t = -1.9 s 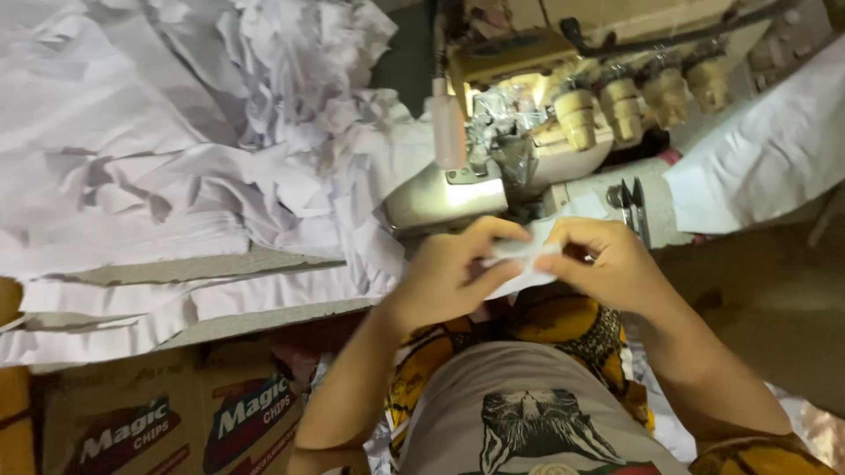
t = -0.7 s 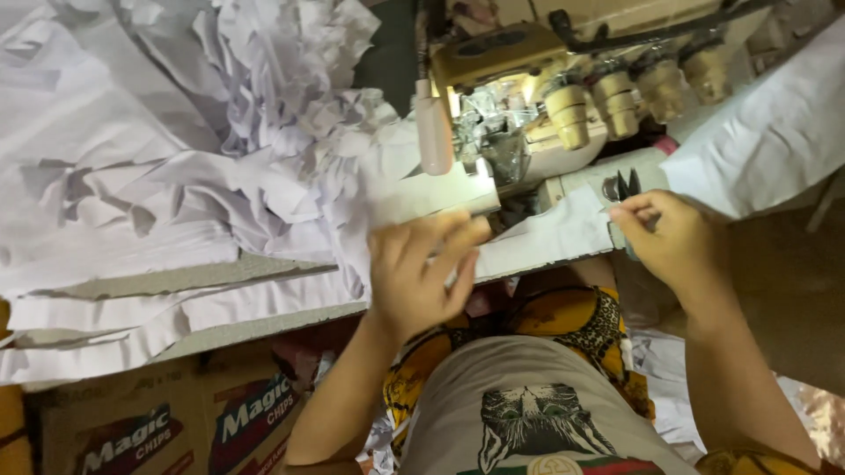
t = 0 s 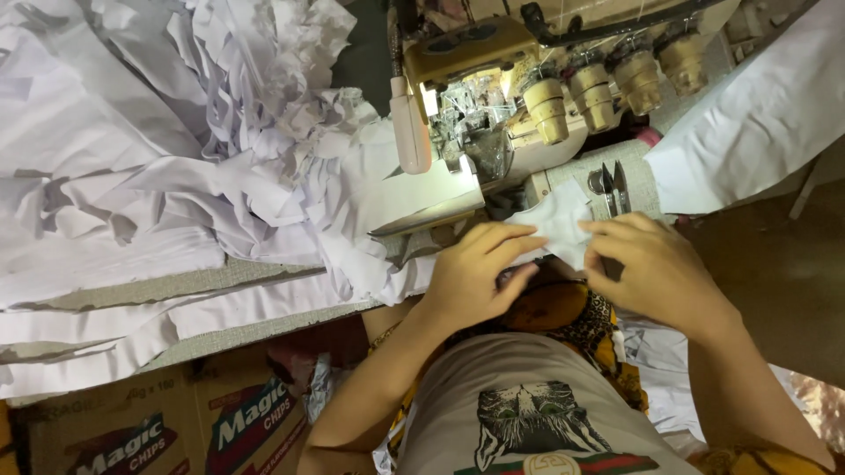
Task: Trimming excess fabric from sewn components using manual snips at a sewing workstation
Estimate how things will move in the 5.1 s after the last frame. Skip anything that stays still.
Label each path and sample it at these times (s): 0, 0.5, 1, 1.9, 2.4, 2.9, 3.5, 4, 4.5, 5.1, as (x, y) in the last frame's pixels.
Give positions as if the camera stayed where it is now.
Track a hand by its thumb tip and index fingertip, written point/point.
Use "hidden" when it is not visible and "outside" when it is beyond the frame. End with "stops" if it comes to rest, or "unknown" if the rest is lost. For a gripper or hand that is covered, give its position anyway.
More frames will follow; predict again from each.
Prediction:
small white fabric piece: (560, 231) (462, 220) (442, 185) (447, 196) (435, 190) (380, 147) (377, 166) stops
small white fabric piece: hidden hidden hidden hidden hidden hidden (546, 248) (539, 244) (532, 245) (528, 251)
left hand: (535, 264)/(546, 244) (451, 233)/(446, 232) (426, 187)/(410, 186) (438, 218)/(447, 188) (445, 208)/(431, 172) (430, 193)/(399, 144) (532, 270)/(541, 230) (541, 254)/(531, 253) (529, 251)/(524, 255) (531, 254)/(530, 236)
right hand: (589, 271)/(599, 278) (490, 199)/(501, 196) (484, 157)/(482, 158) (481, 200)/(466, 174) (474, 174)/(490, 177) (540, 181)/(541, 173) (568, 252)/(575, 245) (559, 248)/(555, 215) (546, 249)/(543, 207) (545, 251)/(543, 214)

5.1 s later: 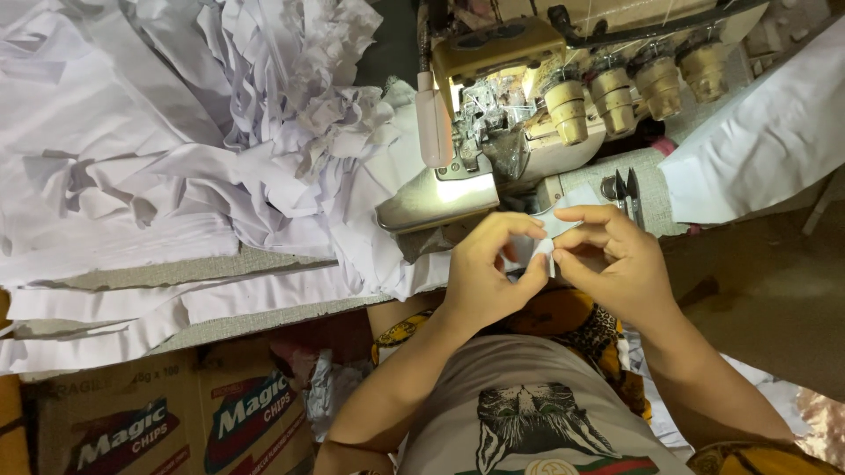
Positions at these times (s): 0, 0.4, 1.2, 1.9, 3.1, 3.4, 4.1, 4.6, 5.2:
small white fabric piece: (541, 251) (544, 263) (418, 274) (450, 191) (437, 190) (437, 190) (437, 190) (437, 190) hidden
small white fabric piece: hidden hidden (559, 226) (542, 238) (505, 294) (505, 247) (466, 200) (466, 225) (462, 180)
left hand: (543, 254)/(545, 236) (540, 258)/(539, 248) (429, 243)/(432, 242) (457, 214)/(461, 178) (517, 267)/(519, 279) (469, 245)/(474, 245) (440, 197)/(441, 197) (421, 224)/(434, 226) (448, 184)/(421, 170)
right hand: (557, 252)/(557, 215) (567, 257)/(564, 208) (586, 234)/(571, 216) (579, 230)/(562, 222) (558, 232)/(515, 225) (515, 253)/(509, 244) (501, 191)/(504, 195) (495, 212)/(494, 218) (491, 169)/(490, 176)

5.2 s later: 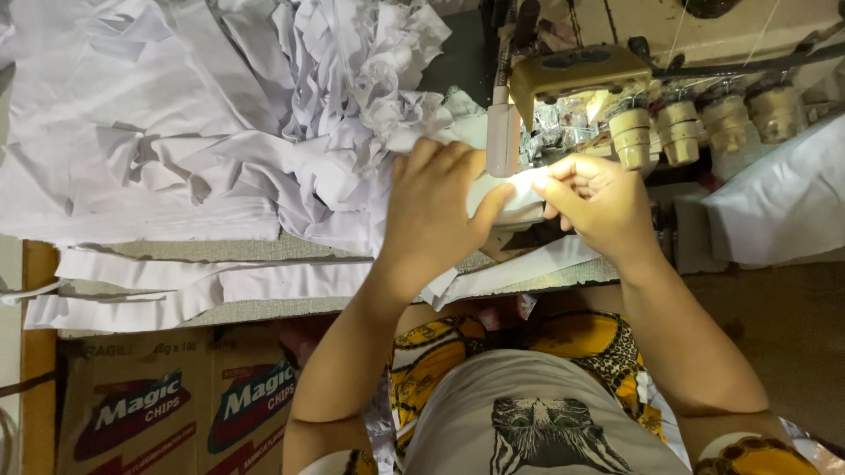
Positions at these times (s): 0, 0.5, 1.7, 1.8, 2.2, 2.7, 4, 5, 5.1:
black thread snips: (668, 235) (668, 235) (668, 235) (668, 235) (668, 235) (668, 235) (668, 235) (620, 251) (599, 242)
small white fabric piece: (515, 189) (525, 182) (515, 180) (515, 180) (516, 195) (503, 198) (451, 161) (478, 207) (476, 207)
left hand: (503, 191)/(477, 175) (503, 180)/(480, 190) (508, 187)/(479, 196) (507, 187)/(478, 196) (512, 205)/(502, 203) (514, 243)/(518, 198) (498, 213)/(474, 160) (471, 202)/(460, 193) (467, 205)/(461, 192)
right hand: (543, 181)/(541, 188) (544, 177)/(552, 193) (536, 191)/(539, 184) (537, 192)/(542, 185) (539, 211)/(557, 202) (556, 214)/(555, 175) (670, 234)/(685, 221) (604, 262)/(605, 239) (572, 247)/(583, 215)

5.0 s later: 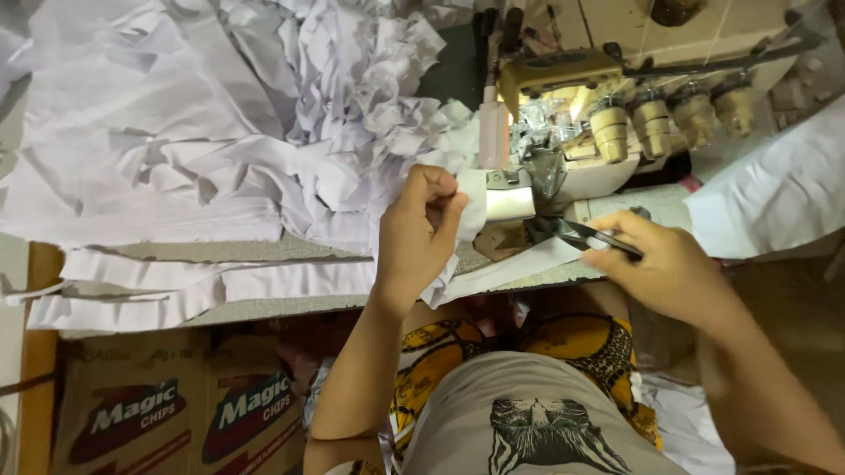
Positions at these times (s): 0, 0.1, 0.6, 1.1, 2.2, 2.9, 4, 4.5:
black thread snips: (597, 239) (577, 227) (527, 198) (528, 226) (449, 288) (440, 252) (432, 279) (437, 258)
small white fabric piece: (467, 203) (466, 203) (463, 213) (449, 267) hidden hidden hidden hidden
bunch of sewn white fabric pieces: (416, 135) (416, 135) (416, 135) (415, 189) (411, 267) (400, 288) (393, 275) (385, 298)
left hand: (461, 199)/(451, 190) (457, 202)/(452, 189) (455, 209)/(449, 207) (446, 261)/(439, 251) (458, 281)/(431, 242) (410, 279)/(409, 276) (440, 278)/(408, 235) (398, 277)/(395, 278)
right hand: (587, 256)/(589, 236) (556, 241)/(566, 213) (516, 207)/(542, 192) (535, 228)/(533, 213) (443, 289)/(451, 272) (448, 266)/(455, 249) (425, 284)/(432, 262) (441, 273)/(447, 253)

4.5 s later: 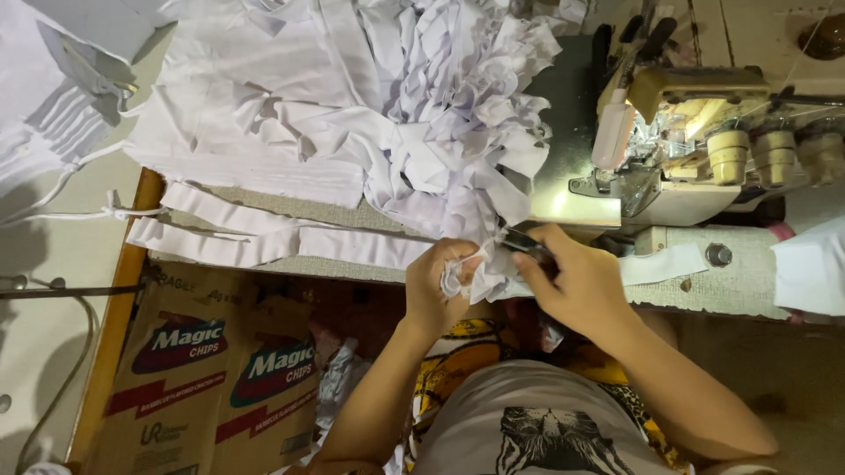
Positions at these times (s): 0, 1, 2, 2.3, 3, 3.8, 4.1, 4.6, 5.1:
black thread snips: (524, 245) (513, 243) (510, 262) (510, 277) (512, 276) (511, 271) (496, 282) (530, 265) (498, 268)
bunch of sewn white fabric pieces: (473, 270) (475, 277) (461, 278) (472, 281) (447, 284) (446, 290) (449, 296) (464, 288) (463, 293)
left hand: (476, 258)/(474, 258) (476, 267)/(448, 240) (486, 271)/(475, 265) (485, 263)/(477, 266) (463, 293)/(454, 283) (466, 290)/(452, 295) (471, 300)/(459, 285) (472, 292)/(474, 287) (451, 306)/(488, 297)
right hand: (518, 263)/(527, 246) (504, 252)/(513, 241) (492, 268)/(504, 251) (496, 282)/(498, 274) (506, 284)/(512, 270) (501, 274)/(512, 260) (487, 280)/(496, 270) (516, 275)/(529, 261) (487, 266)/(492, 258)

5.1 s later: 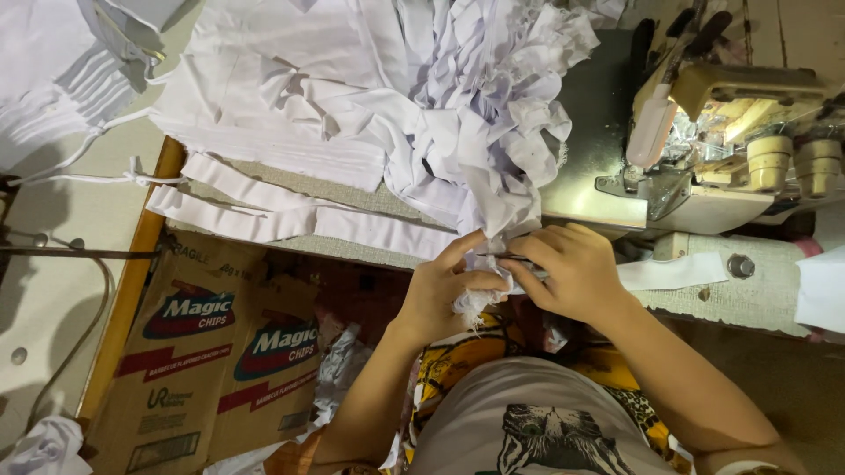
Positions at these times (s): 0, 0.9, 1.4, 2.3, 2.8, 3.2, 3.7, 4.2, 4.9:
black thread snips: (518, 260) (557, 246) (525, 248) (518, 243) (531, 252) (519, 248) (512, 281) (546, 246) (512, 282)
bunch of sewn white fabric pieces: (481, 282) (484, 267) (479, 269) (470, 281) (473, 272) (467, 284) (471, 276) stops
left hand: (466, 294)/(506, 288) (481, 253)/(480, 243) (504, 259)/(484, 245) (485, 270)/(476, 266) (483, 258)/(477, 252) (488, 276)/(481, 263) (494, 278)/(474, 239) (473, 309)/(465, 276) (472, 289)/(473, 263)
right hand: (506, 257)/(512, 250) (545, 262)/(556, 247) (517, 260)/(531, 243) (507, 255)/(515, 241) (521, 259)/(523, 252) (512, 257)/(519, 245) (502, 282)/(508, 274) (537, 260)/(543, 251) (500, 287)/(507, 273)

